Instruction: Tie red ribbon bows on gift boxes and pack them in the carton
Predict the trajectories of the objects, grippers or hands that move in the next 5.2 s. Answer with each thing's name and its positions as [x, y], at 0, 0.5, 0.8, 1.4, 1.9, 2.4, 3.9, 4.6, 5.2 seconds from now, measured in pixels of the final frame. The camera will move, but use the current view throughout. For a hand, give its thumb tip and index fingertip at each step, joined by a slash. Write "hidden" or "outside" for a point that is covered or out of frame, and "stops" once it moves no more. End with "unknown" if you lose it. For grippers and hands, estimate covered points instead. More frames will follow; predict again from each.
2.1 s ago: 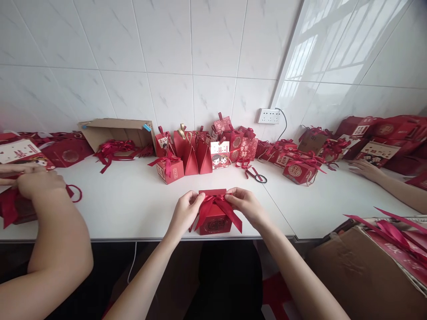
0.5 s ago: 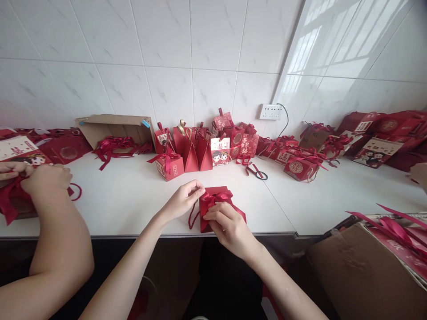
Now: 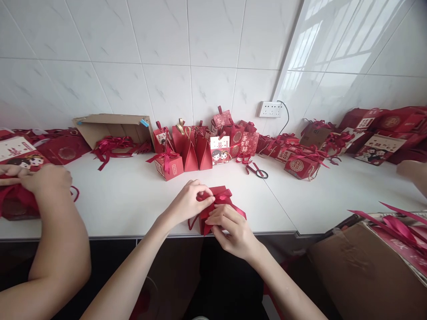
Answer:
left hand: [214, 197]/[212, 199] [214, 197]/[214, 201] [215, 198]/[215, 201] [216, 197]/[215, 200] [204, 191]/[195, 204] [200, 196]/[191, 211] [203, 195]/[192, 208] [203, 196]/[197, 206] [208, 197]/[204, 201]
right hand: [214, 223]/[206, 227] [212, 227]/[203, 234] [240, 205]/[237, 210] [236, 186]/[242, 204] [223, 189]/[229, 198] [228, 191]/[232, 200] [206, 241]/[192, 234] [202, 219]/[200, 219] [222, 225]/[232, 186]

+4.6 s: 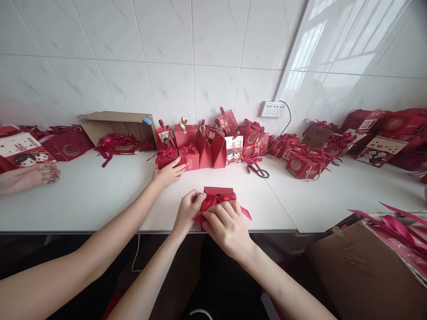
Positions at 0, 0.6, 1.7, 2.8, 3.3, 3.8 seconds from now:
red gift box with ribbon bow: [219, 205] [220, 210] [253, 227] outside hidden hidden
left hand: [205, 193]/[199, 203] [211, 194]/[206, 198] [263, 260]/[269, 264] [258, 223]/[265, 210] [252, 213]/[269, 209] [252, 213]/[271, 206]
right hand: [205, 215]/[203, 215] [224, 222]/[234, 184] [247, 244]/[297, 204] unknown

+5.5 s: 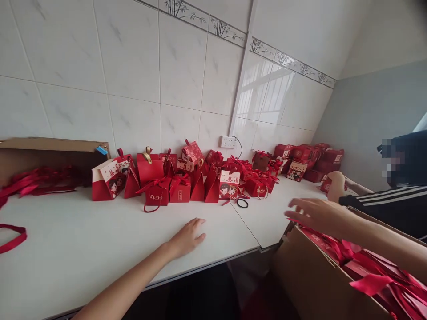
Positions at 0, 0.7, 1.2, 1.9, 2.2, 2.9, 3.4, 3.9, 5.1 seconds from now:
red and white cartoon couple gift box: [229, 186] [229, 186] [206, 217] [193, 230] [192, 231] [193, 230] [193, 231] [194, 230] [218, 227]
left hand: [206, 236]/[208, 225] [194, 217]/[199, 213] [192, 210]/[190, 200] [197, 200]/[193, 204] [197, 201]/[195, 193] [194, 205]/[198, 204] [193, 209]/[199, 200] [193, 209]/[199, 199] [206, 251]/[190, 217]

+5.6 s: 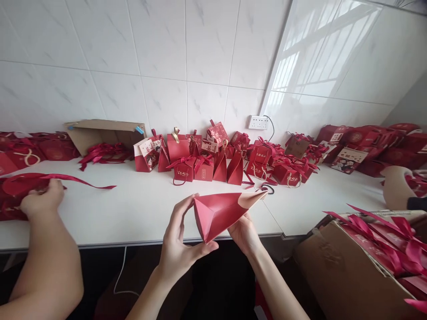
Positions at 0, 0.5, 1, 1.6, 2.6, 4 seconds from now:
red and white cartoon couple gift box: [223, 212] [204, 210] [201, 212] [207, 217] [212, 218] hidden
left hand: [215, 239]/[192, 196] [195, 237]/[174, 203] [187, 238]/[170, 209] [198, 242]/[189, 218] [211, 249]/[185, 222] outside/[417, 292]
right hand: [230, 209]/[230, 199] [221, 204]/[217, 199] [231, 204]/[222, 199] [230, 198]/[226, 189] [235, 201]/[230, 186] unknown

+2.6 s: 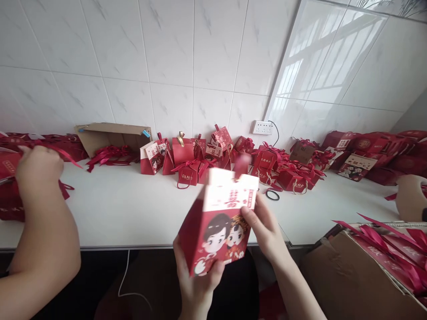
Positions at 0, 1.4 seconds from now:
left hand: [217, 254]/[191, 225] outside

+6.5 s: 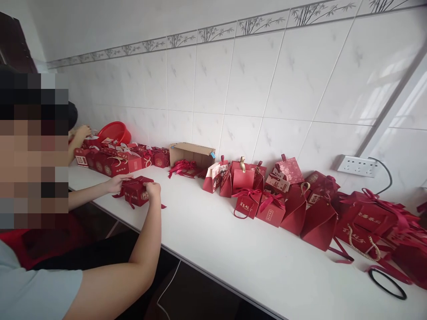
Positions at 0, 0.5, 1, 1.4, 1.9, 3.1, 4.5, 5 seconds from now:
red triangular gift box with gold handle: [294, 212] [294, 212] [294, 212] [295, 208] [286, 232] [293, 241] [284, 240] [285, 239]
right hand: [137, 179]/[133, 188] [263, 217]/[253, 231] [277, 220]/[275, 229] [298, 199]/[306, 194] [317, 224]/[318, 219] [325, 227]/[312, 227] [346, 227]/[340, 220] [298, 223]/[310, 219]

